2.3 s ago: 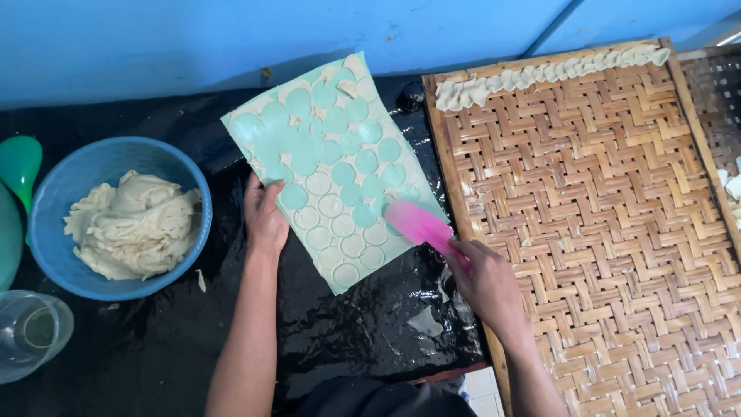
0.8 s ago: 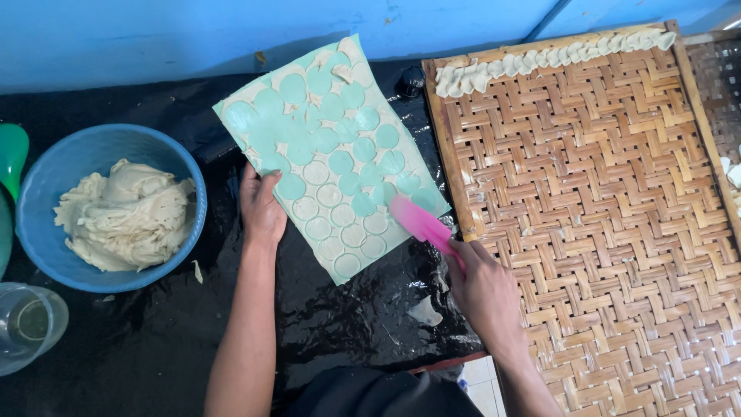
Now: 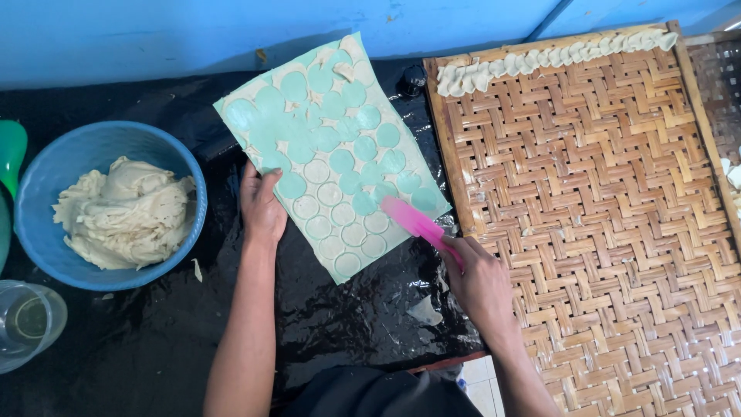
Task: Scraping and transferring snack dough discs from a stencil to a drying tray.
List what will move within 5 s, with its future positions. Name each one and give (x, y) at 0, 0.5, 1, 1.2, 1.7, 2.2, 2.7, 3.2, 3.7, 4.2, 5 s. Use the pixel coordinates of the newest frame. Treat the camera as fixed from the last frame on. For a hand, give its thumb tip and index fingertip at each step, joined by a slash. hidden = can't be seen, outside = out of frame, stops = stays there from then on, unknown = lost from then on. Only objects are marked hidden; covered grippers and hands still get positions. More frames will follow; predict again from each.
mint green stencil sheet: (332, 155) (333, 155) (332, 157) (334, 160) (336, 161) (339, 162) (338, 164) (341, 166) (328, 135) stops
pink plastic spatula: (421, 226) (428, 230) (421, 228) (416, 232) (475, 166) (518, 103) (525, 105) (476, 167) (425, 231) (424, 231) (414, 235)
round dough disc: (376, 221) (376, 221) (376, 221) (374, 225) (445, 142) (500, 76) stops
left hand: (279, 171)/(270, 142) (279, 170)/(271, 141) (279, 169)/(271, 142) (279, 170)/(272, 142) (282, 172)/(275, 144) (283, 171)/(278, 145) (282, 172)/(277, 145) (292, 178)/(281, 141) (288, 162)/(269, 127) stops
right hand: (443, 252)/(445, 241) (449, 260)/(453, 246) (443, 255)/(450, 243) (442, 254)/(447, 240) (492, 206)/(489, 198) (521, 138)/(529, 134) (531, 141)/(540, 127) (493, 208)/(497, 190) (449, 265)/(452, 247) (445, 263)/(448, 249) (443, 261)/(445, 247)

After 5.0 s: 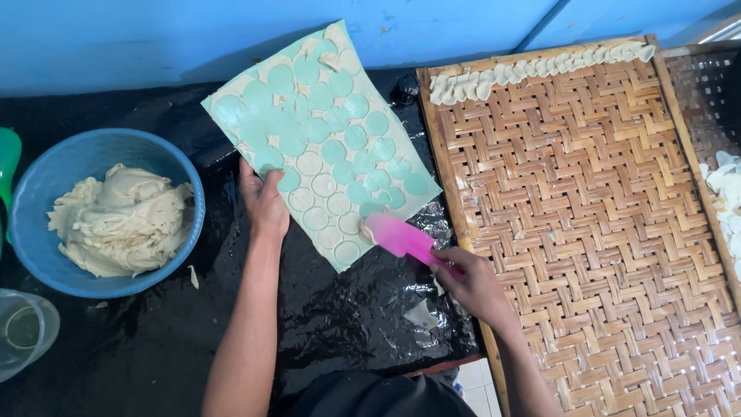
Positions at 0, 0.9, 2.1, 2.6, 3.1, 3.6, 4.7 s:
pink plastic spatula: (406, 240) (518, 105) (395, 236) (400, 232) (394, 224) (386, 224) (527, 105)
round dough disc: (367, 233) (507, 78) (492, 85) stops
round dough disc: (350, 222) (350, 222) (350, 222) (350, 222) (350, 222) (344, 221) (516, 77)
right hand: (435, 265)/(437, 251) (521, 139)/(528, 134) (422, 259)/(426, 245) (423, 260)/(427, 249) (417, 250)/(421, 239) (412, 247)/(416, 237) (530, 138)/(533, 136)

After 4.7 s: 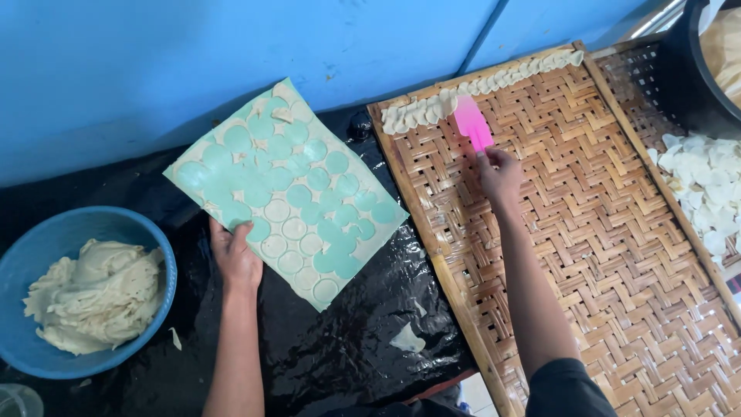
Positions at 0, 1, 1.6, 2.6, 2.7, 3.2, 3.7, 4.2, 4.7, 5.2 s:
mint green stencil sheet: (287, 192) (292, 189) (313, 180) (312, 181) (313, 180) (319, 187) stops
pink plastic spatula: (472, 124) (492, 163) (377, 265) (376, 282) (381, 273) (485, 144) (486, 129) (486, 131) (497, 125) (379, 240)
round dough disc: (325, 290) (325, 290) (325, 290) (335, 288) (341, 273) (465, 122) (469, 107) (468, 110) (462, 110) (462, 110)
left hand: (253, 225)/(228, 193) (253, 223)/(234, 193) (276, 209)/(250, 177) (275, 210)/(249, 178) (276, 211)/(251, 179) (281, 211)/(260, 180) (281, 211)/(261, 178) (282, 212)/(263, 179) (282, 212)/(260, 177) (278, 211)/(257, 179)
right hand: (481, 153)/(484, 151) (496, 199)/(502, 189) (405, 293)/(407, 278) (412, 302)/(409, 291) (418, 298)/(410, 288) (492, 177)/(497, 172) (492, 156)/(499, 154) (491, 158)/(496, 156) (500, 161)/(511, 151) (405, 265)/(409, 253)

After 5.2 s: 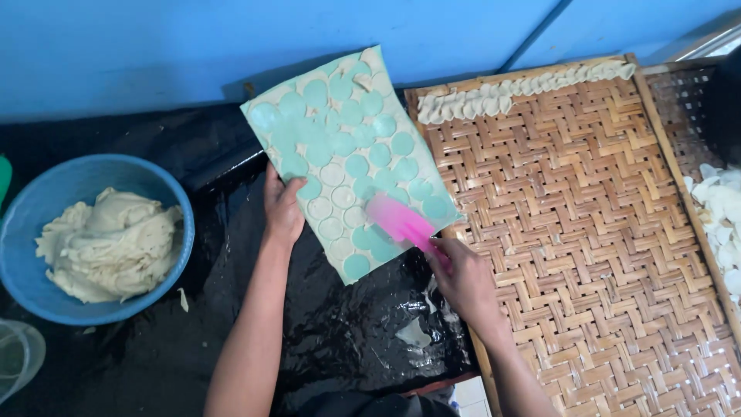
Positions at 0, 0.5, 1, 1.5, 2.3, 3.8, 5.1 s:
pink plastic spatula: (405, 224) (408, 237) (403, 243) (434, 218) (390, 230) (547, 123) (389, 215)
round dough disc: (354, 217) (354, 217) (354, 217) (354, 217) (354, 216) (513, 98) (513, 98)
right hand: (429, 252)/(434, 240) (433, 264)/(438, 251) (430, 267)/(434, 254) (455, 251)/(457, 240) (415, 260)/(420, 248) (548, 149)/(554, 147) (408, 246)/(415, 240)

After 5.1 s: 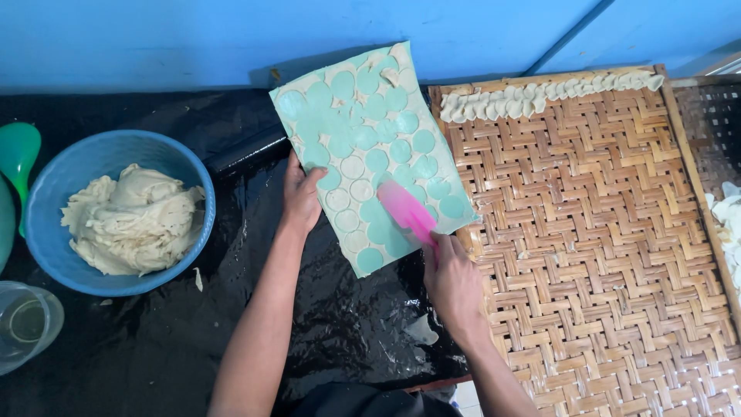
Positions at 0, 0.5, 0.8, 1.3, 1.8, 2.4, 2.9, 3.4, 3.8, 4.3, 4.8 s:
pink plastic spatula: (410, 213) (416, 214) (407, 205) (399, 208) (447, 189) (578, 121) (582, 130) (493, 157) (407, 238) (401, 256) (394, 245)
round dough disc: (361, 190) (361, 190) (361, 190) (364, 190) (415, 167) (559, 99) (547, 101) stops
right hand: (426, 245)/(434, 240) (436, 244)/(443, 237) (421, 238)/(429, 233) (419, 237)/(426, 230) (463, 228)/(461, 223) (574, 150)/(580, 151) (580, 155)/(587, 159) (506, 193)/(511, 185) (431, 264)/(435, 252) (426, 279)/(433, 273) (423, 265)/(428, 260)

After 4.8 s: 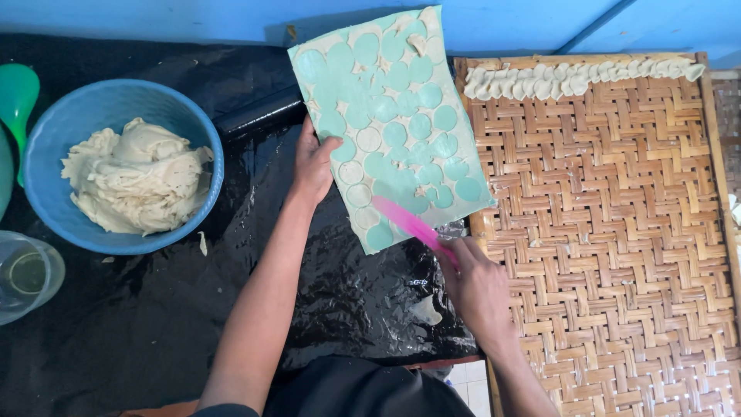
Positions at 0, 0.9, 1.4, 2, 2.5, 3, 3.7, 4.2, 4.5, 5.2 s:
pink plastic spatula: (412, 227) (417, 224) (410, 227) (419, 222) (465, 204) (525, 181) (619, 116) (629, 123) (510, 163) (408, 220)
round dough disc: (366, 218) (366, 218) (366, 218) (387, 207) (442, 177) (510, 150) (612, 88) (595, 87) stops
right hand: (441, 251)/(446, 245) (441, 254)/(451, 253) (433, 256)/(441, 249) (444, 257)/(441, 258) (481, 244)/(476, 243) (529, 223)/(525, 220) (612, 146)/(613, 152) (621, 154)/(628, 156) (516, 202)/(521, 199) (433, 252)/(438, 246)

